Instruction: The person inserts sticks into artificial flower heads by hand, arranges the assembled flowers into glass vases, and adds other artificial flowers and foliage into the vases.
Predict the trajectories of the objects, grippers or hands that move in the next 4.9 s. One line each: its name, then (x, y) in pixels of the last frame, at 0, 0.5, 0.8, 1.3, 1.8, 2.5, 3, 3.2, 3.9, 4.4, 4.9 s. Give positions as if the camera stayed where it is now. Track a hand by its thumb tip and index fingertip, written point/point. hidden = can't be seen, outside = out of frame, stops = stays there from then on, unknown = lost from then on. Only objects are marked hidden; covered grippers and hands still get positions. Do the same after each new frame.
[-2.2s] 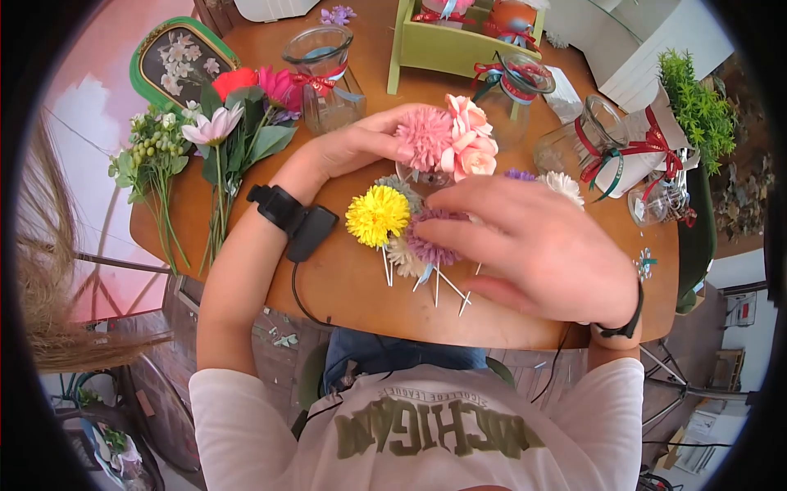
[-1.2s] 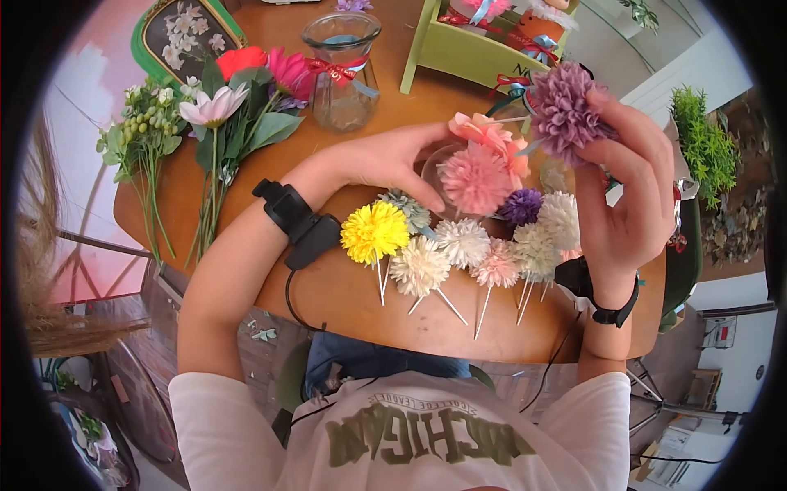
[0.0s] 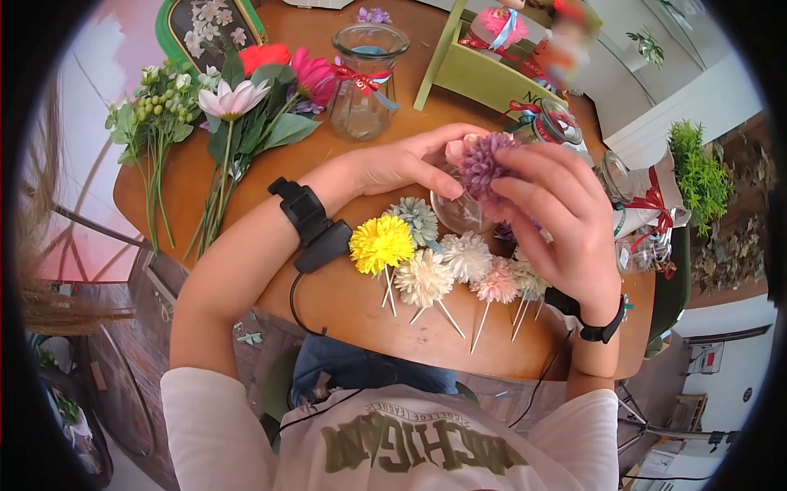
round glass vase: (460, 203) (461, 205) (463, 204) (465, 215) (463, 216) (475, 216) (470, 215) stops
mauve pompom flower: (488, 167) (479, 174) (475, 176) (479, 179) (471, 180) (478, 178) (475, 178) (476, 180) (478, 183) (474, 181) (470, 186)
white pompom flower: (465, 257) (465, 257) (465, 257) (465, 257) (463, 249) (615, 155) (577, 145) (575, 138) (552, 144) (530, 149) (508, 161)
peach rose sprig: (461, 150) (483, 146) (497, 144) (506, 150) (504, 151) (510, 152) (507, 150) (507, 151) (494, 148) (478, 142) (472, 142)
left hand: (459, 201)/(492, 140) (463, 137)/(497, 143) (472, 143)/(504, 149) (466, 188)/(491, 139) (459, 219)/(492, 141) (475, 184)/(496, 144) (471, 184)/(492, 144) (470, 185)/(493, 142) (479, 190)/(505, 144) (473, 188)/(494, 147) (472, 202)/(489, 145)
right hand: (520, 205)/(510, 177) (512, 213)/(498, 179) (508, 217)/(490, 177) (527, 271)/(524, 245) (498, 271)/(485, 253) (631, 195)/(639, 187) (603, 183)/(606, 170) (594, 179)/(599, 167) (583, 184)/(579, 171) (553, 197)/(554, 175) (532, 209)/(527, 164)

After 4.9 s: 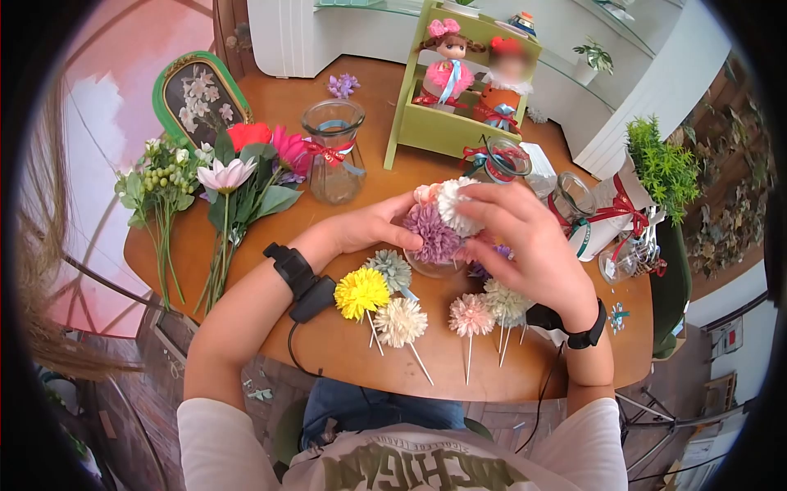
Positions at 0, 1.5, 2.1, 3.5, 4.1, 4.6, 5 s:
round glass vase: (433, 263) (433, 262) (433, 263) (418, 247) (431, 254) stops
mauve pompom flower: (430, 232) (428, 232) (425, 238) (448, 258) (477, 263) stops
white pompom flower: (457, 205) (463, 215) (450, 215) (471, 220) (473, 211) (473, 209) (470, 216)
cream pompom flower: (400, 322) (400, 322) (400, 322) (399, 319) (420, 323) stops
peach rose sprig: (427, 194) (432, 195) (430, 198) (431, 212) (437, 212) (448, 225) (442, 224)
left hand: (427, 246)/(447, 192) (422, 250)/(451, 194) (419, 261)/(447, 195) (420, 272)/(446, 193) (417, 223)/(435, 167) (420, 205)/(425, 200) (417, 205)/(422, 201)
right hand: (482, 243)/(466, 206) (496, 226)/(475, 201) (452, 238)/(454, 181) (431, 350)/(390, 336) (466, 289)/(446, 260) (489, 228)/(473, 192) (471, 236)/(476, 178)

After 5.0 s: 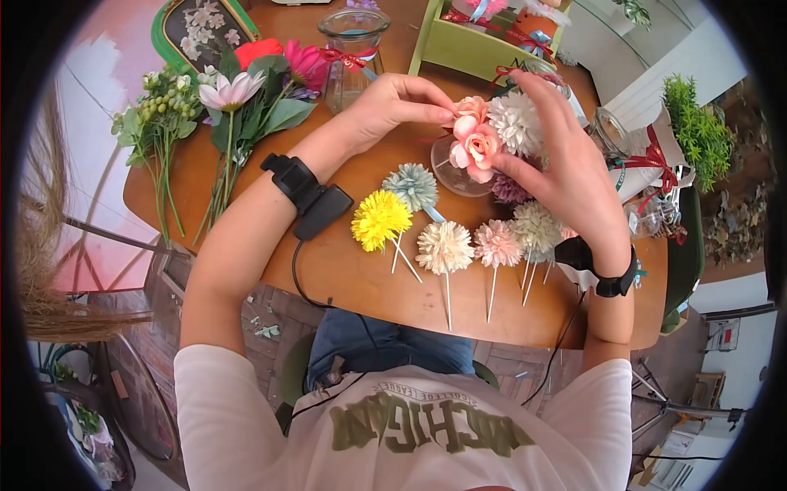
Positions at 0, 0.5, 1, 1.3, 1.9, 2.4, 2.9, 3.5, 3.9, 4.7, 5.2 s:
round glass vase: (460, 169) (460, 169) (460, 169) (460, 169) (468, 175) (462, 174) (456, 166) (458, 176) (455, 182) (458, 189) (461, 182)
mauve pompom flower: (513, 183) (528, 169) (570, 140) (539, 139) (518, 153) (529, 154) (529, 154) (532, 150) (530, 142) (527, 124) (517, 105)
white pompom flower: (515, 122) (516, 112) (516, 112) (516, 112) (511, 105) (506, 104) (506, 104) (505, 107) (494, 100) (489, 108) (487, 109)
cream pompom flower: (444, 247) (444, 247) (444, 247) (444, 247) (444, 247) (444, 247) (463, 237) (581, 128) (490, 144) (502, 162) (515, 161)
light peach pompom flower: (497, 243) (497, 243) (497, 243) (497, 243) (497, 243) (497, 243) (497, 243) (497, 243) (497, 243) (492, 245) (475, 250)
peach rose sprig: (473, 140) (475, 140) (485, 141) (483, 142) (474, 137) (478, 143) (477, 139) (484, 147) (456, 139) (454, 152) (466, 157)
left hand: (446, 117)/(452, 114) (448, 119)/(450, 116) (447, 128)/(451, 113) (461, 117)/(479, 87) (474, 173)/(503, 95) (462, 110)/(478, 75) (452, 123)/(475, 106) (457, 177)/(478, 126) (458, 184)/(475, 125) (444, 193)/(476, 138) (456, 199)/(484, 128)
right hand: (509, 152)/(519, 87) (523, 191)/(534, 104) (579, 156)/(584, 125) (553, 159)/(549, 127) (522, 173)/(536, 144) (516, 240)/(507, 203) (493, 242)/(477, 210) (587, 155)/(612, 121) (525, 166)/(509, 141) (510, 265)/(497, 231) (493, 260)/(488, 240)

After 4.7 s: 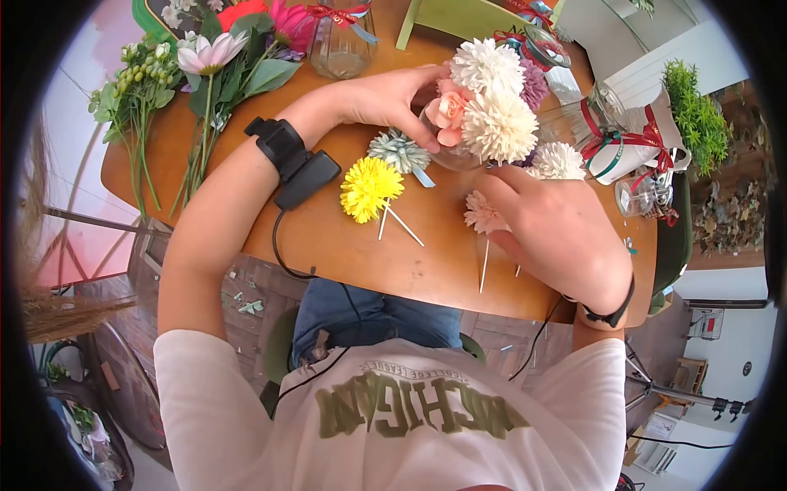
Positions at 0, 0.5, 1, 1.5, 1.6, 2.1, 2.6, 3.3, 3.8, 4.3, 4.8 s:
round glass vase: (453, 150) (457, 142) (454, 141) (448, 142) (445, 143) (445, 144) (437, 139) (455, 136) stops
mauve pompom flower: (531, 83) (521, 64) (480, 46) (460, 49) (455, 49) (459, 49) (460, 47) (442, 53) (446, 48) (453, 59) (453, 77)
cream pompom flower: (498, 125) (512, 124) (532, 119) (535, 114) (535, 113) (538, 108) (536, 109) (530, 81) (532, 79) (527, 77) (522, 74)
light peach pompom flower: (486, 211) (471, 214) (626, 114) (531, 135) (519, 135) (493, 145) (463, 131) (510, 133) (509, 112) (526, 144) (534, 142)
pale green pompom flower: (531, 195) (531, 195) (531, 195) (531, 195) (531, 195) (531, 195) (531, 195) (489, 196) (542, 165) (534, 87) (494, 110)
peach rose sprig: (448, 113) (461, 118) (488, 135) (492, 136) (490, 139) hidden hidden hidden hidden hidden hidden
dusty pink pompom flower: hidden (440, 78) (444, 93) (446, 104) (445, 106) (447, 105) (439, 95) (462, 111) (462, 106) (478, 115) hidden
left hand: (436, 155)/(471, 101) (449, 161)/(480, 90) (439, 147)/(465, 90) (439, 154)/(463, 96) (441, 157)/(472, 94) (442, 157)/(473, 91) (434, 155)/(464, 117) (445, 148)/(470, 88) (435, 121)/(461, 75) (434, 54)/(478, 37) (456, 64)/(486, 64)
right hand: (506, 232)/(494, 196) (491, 225)/(487, 203) (605, 137)/(647, 133) (535, 158)/(530, 143) (529, 161)/(521, 144) (508, 179)/(492, 165) (502, 181)/(478, 150) (508, 210)/(503, 195) (571, 198)/(597, 184) (565, 126)/(585, 126) (524, 159)/(527, 141)

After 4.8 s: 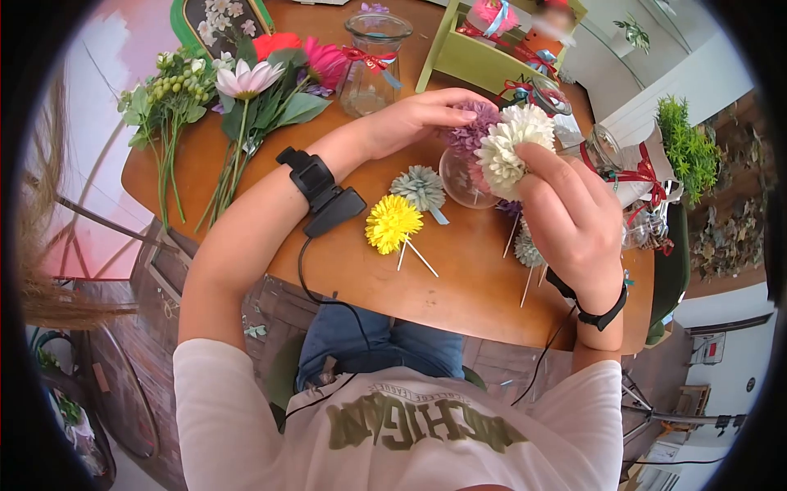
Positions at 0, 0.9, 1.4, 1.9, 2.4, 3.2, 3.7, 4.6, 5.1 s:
round glass vase: (466, 180) (474, 186) (465, 195) (463, 184) (449, 138) (448, 131) stops
mauve pompom flower: (472, 128) (470, 126) (454, 142) (459, 147) (444, 101) (448, 96) (477, 109) stops
white pompom flower: hidden hidden (508, 128) (499, 114) (480, 70) stops
cream pompom flower: (529, 124) (527, 129) (496, 104) (467, 90) (447, 57) stops
light peach pompom flower: (538, 185) (545, 181) (543, 167) (537, 132) (519, 103) (518, 89) stops
pale green pompom flower: (507, 158) (492, 157) (490, 169) (503, 158) (486, 106) (494, 100) (509, 103) stops
grey-blue pompom flower: (418, 189) (418, 189) (418, 189) (418, 189) (418, 189) (418, 189) (424, 190) (533, 86) (623, 155)
glass vase with red and teal ribbons: (543, 102) (543, 102) (543, 102) (543, 102) (533, 121) (583, 129) (528, 212) (522, 212) (528, 238)
left hand: (474, 115)/(498, 113) (454, 163)/(486, 122) (448, 175)/(472, 128) (452, 172)/(476, 107) (462, 140)/(457, 92) (445, 120)/(413, 92) (429, 204)/(420, 166) (528, 86)/(543, 50) (584, 146)/(638, 131)
right hand: (530, 200)/(533, 185) (596, 166)/(609, 159) (549, 224)/(564, 199) (565, 204)/(571, 183) (556, 141)/(558, 107) (625, 135)/(629, 129) (565, 229)/(577, 211) (554, 242)/(566, 221) (605, 189)/(613, 166)

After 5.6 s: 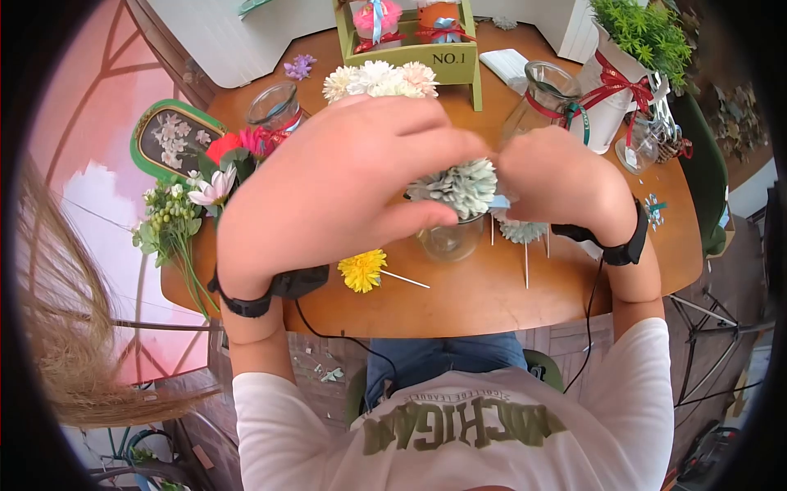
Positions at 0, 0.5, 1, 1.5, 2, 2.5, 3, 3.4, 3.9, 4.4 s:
grey-blue pompom flower: (455, 185) (445, 179) (436, 175) (425, 185) (437, 194) (441, 210) (438, 244) stops
white pompom flower: (537, 155) (569, 91) (537, 61) (474, 165) (501, 166) (495, 175) (495, 192) (491, 197) stops
pale pink pompom flower: (526, 163) (526, 163) (526, 163) (526, 163) (530, 146) (534, 122) (500, 42) (498, 34) (482, 47) (433, 131)
left hand: (429, 213)/(456, 153) (389, 204)/(405, 105) (371, 182)/(407, 161) (415, 216)/(442, 132) (449, 234)/(515, 133) (406, 213)/(468, 183) (409, 230)/(474, 216) (383, 224)/(460, 222) (389, 234)/(458, 232) (386, 242)/(451, 220)
right hand: (523, 207)/(507, 174) (584, 93)/(573, 56) (571, 66)/(568, 49) (489, 183)/(481, 145) (525, 165)/(520, 152) (544, 91)/(535, 85) (556, 69)/(554, 47) (565, 42)/(550, 25) (544, 51)/(535, 30) (480, 123)/(459, 106)

